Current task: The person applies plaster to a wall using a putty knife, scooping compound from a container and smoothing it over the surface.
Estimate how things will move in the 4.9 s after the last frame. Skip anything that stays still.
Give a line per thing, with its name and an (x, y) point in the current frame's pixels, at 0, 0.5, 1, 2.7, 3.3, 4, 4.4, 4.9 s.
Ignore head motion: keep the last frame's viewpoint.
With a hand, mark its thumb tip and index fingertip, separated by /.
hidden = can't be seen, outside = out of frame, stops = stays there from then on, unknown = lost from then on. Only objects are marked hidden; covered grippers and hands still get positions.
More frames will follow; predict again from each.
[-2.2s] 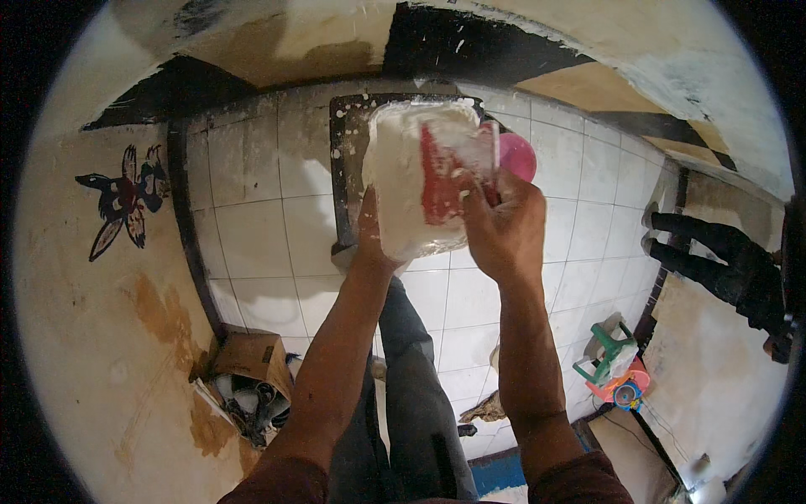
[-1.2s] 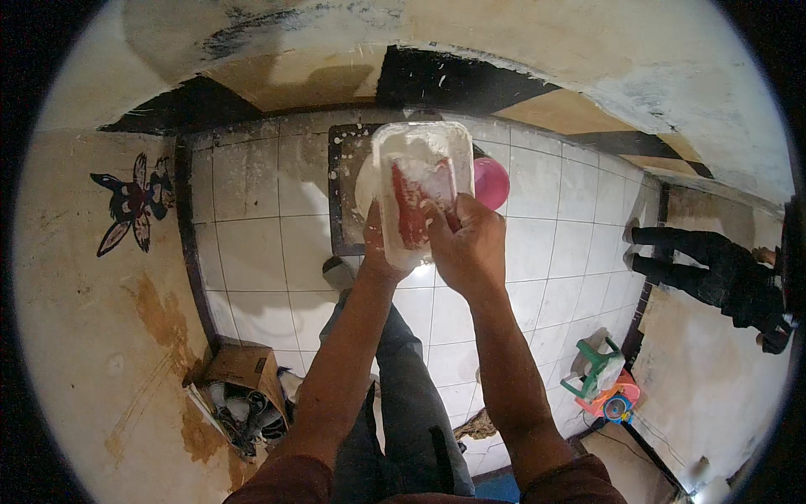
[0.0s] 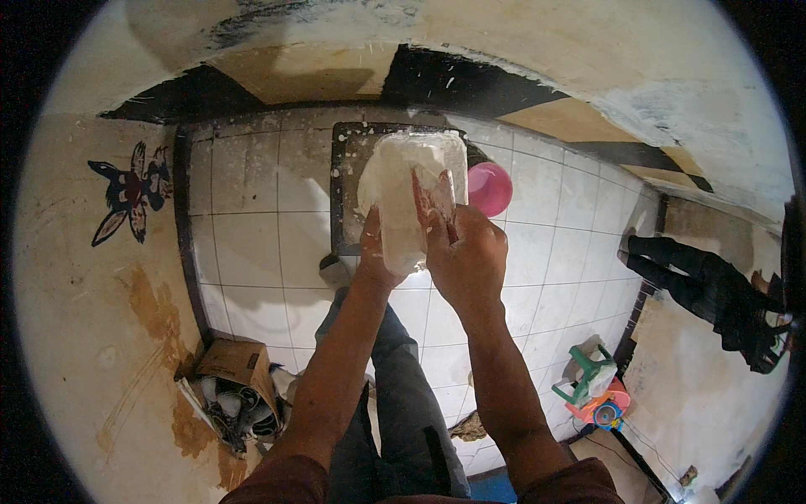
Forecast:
white rectangular plaster container: (421, 200) (428, 202) (441, 201) hidden hidden hidden hidden hidden
red plastic putty knife: (433, 204) (444, 202) (480, 197) hidden hidden hidden hidden hidden
left hand: (363, 201)/(412, 175) (366, 205)/(420, 177) (378, 208)/(427, 166) unknown
right hand: (443, 215)/(450, 226) (449, 213)/(461, 228) (482, 210)/(492, 225) unknown

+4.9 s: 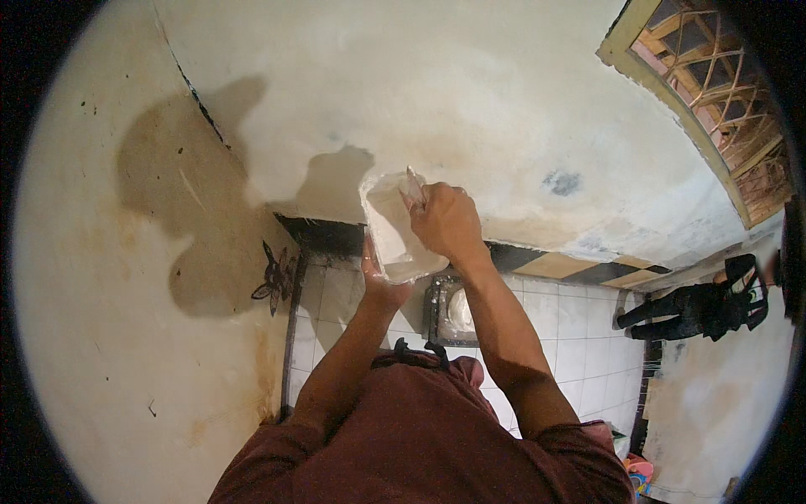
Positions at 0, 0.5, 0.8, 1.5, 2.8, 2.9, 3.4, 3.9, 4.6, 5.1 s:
white rectangular plaster container: (404, 226) (372, 222) (344, 221) (320, 226) (322, 243) (321, 242) (322, 242) (320, 245) (309, 245) (312, 242)
red plastic putty knife: (413, 195) (363, 206) (324, 208) (329, 210) (333, 219) (328, 222) (334, 235) (340, 228) (300, 223) (301, 215)
left hand: (366, 235)/(397, 216) (329, 231)/(364, 216) (304, 229)/(341, 212) (283, 230)/(323, 215) (286, 245)/(327, 235) (290, 243)/(331, 234) (288, 244)/(328, 233) (285, 246)/(326, 235) stops
right hand: (420, 205)/(429, 203) (367, 200)/(381, 201) (330, 201)/(345, 205) (335, 206)/(349, 212) (329, 226)/(348, 234) (327, 228)/(347, 239) (335, 228)/(353, 236) (338, 223)/(356, 232) (301, 236)/(317, 241) (307, 230)/(317, 229)

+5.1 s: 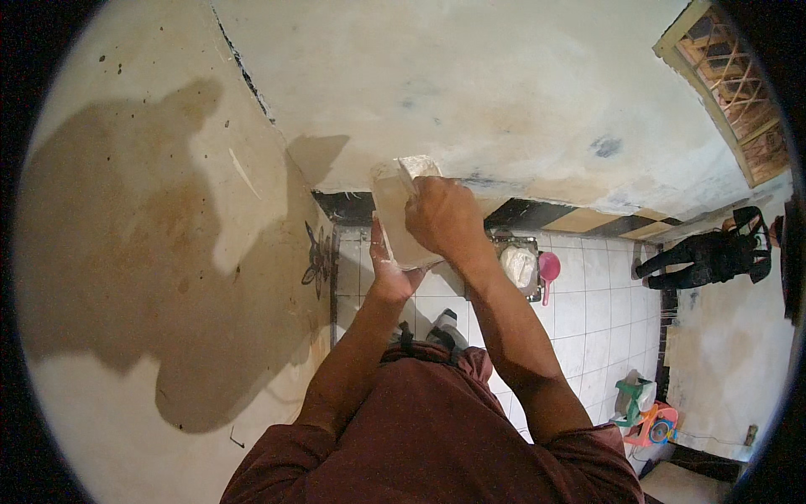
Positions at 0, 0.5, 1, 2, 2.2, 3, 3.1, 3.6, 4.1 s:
red plastic putty knife: (407, 183) (421, 202) (422, 205) (403, 208) (411, 209) (411, 211) (396, 214) (422, 210) (411, 210)
right hand: (418, 199)/(425, 197) (422, 200)/(435, 209) (427, 205)/(434, 209) (404, 206)/(416, 213) (415, 203)/(426, 208) (401, 204)/(422, 212) (393, 209)/(413, 216) (426, 207)/(435, 213) (413, 206)/(424, 212)

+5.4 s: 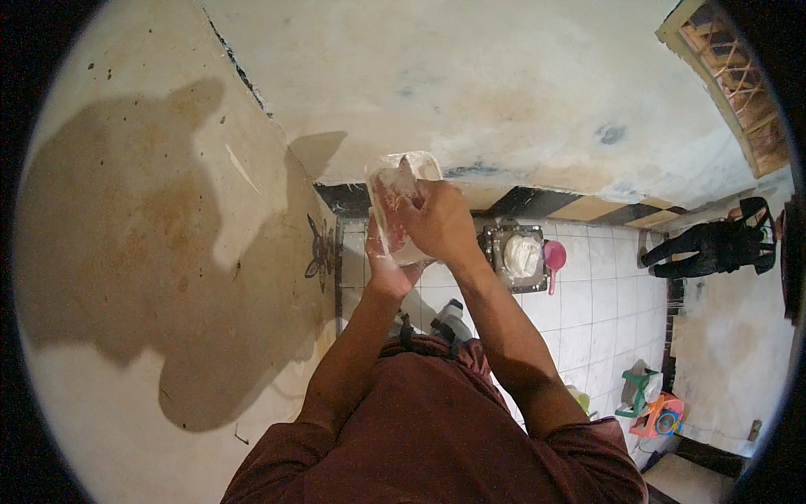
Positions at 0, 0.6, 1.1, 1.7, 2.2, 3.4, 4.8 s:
red plastic putty knife: (397, 200) (410, 201) (433, 187) (425, 179) (441, 179) (439, 177) (430, 184)
right hand: (401, 198)/(416, 204) (417, 199)/(430, 206) (432, 172)/(453, 187) (431, 177)/(444, 185) (440, 176)/(456, 176) (435, 160)/(458, 172) (432, 176)/(449, 178)

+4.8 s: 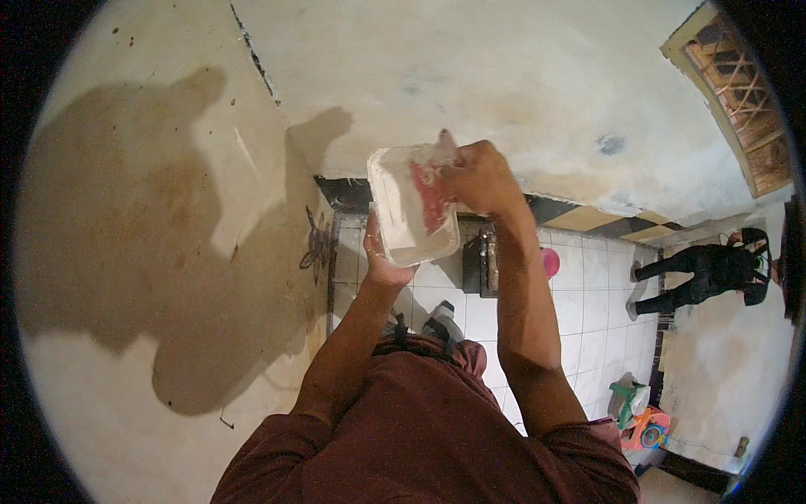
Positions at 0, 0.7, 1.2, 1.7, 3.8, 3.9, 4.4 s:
red plastic putty knife: (435, 180) (435, 182) (409, 194) (410, 186) (446, 197) (445, 197) (451, 180)
right hand: (437, 173)/(453, 176) (448, 167)/(455, 171) (415, 188)/(433, 191) (420, 178)/(435, 183) (457, 198)/(459, 203) (456, 198)/(457, 202) (457, 169)/(471, 176)

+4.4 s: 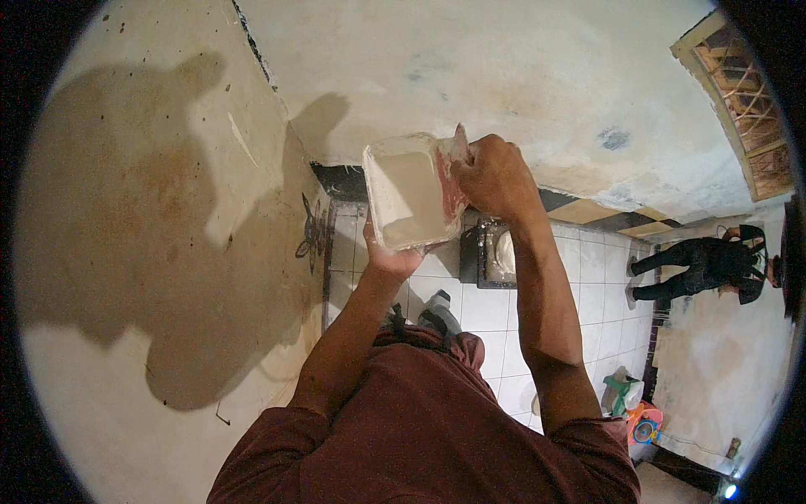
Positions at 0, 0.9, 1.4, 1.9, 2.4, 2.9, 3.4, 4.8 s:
red plastic putty knife: (453, 171) (435, 162) (425, 163) (441, 178) (443, 174) (410, 161) (427, 171) (409, 182)
left hand: (371, 203)/(409, 182) (374, 205)/(410, 185) (370, 208)/(413, 189) (372, 204)/(404, 183) (372, 198)/(405, 179) (369, 195)/(402, 177) (369, 194)/(405, 175) (363, 198)/(392, 170)
right hand: (461, 161)/(474, 168) (434, 170)/(456, 173) (432, 171)/(452, 173) (442, 173)/(459, 178) (444, 167)/(458, 175) (410, 175)/(428, 174) (430, 162)/(449, 166) (420, 172)/(429, 183)

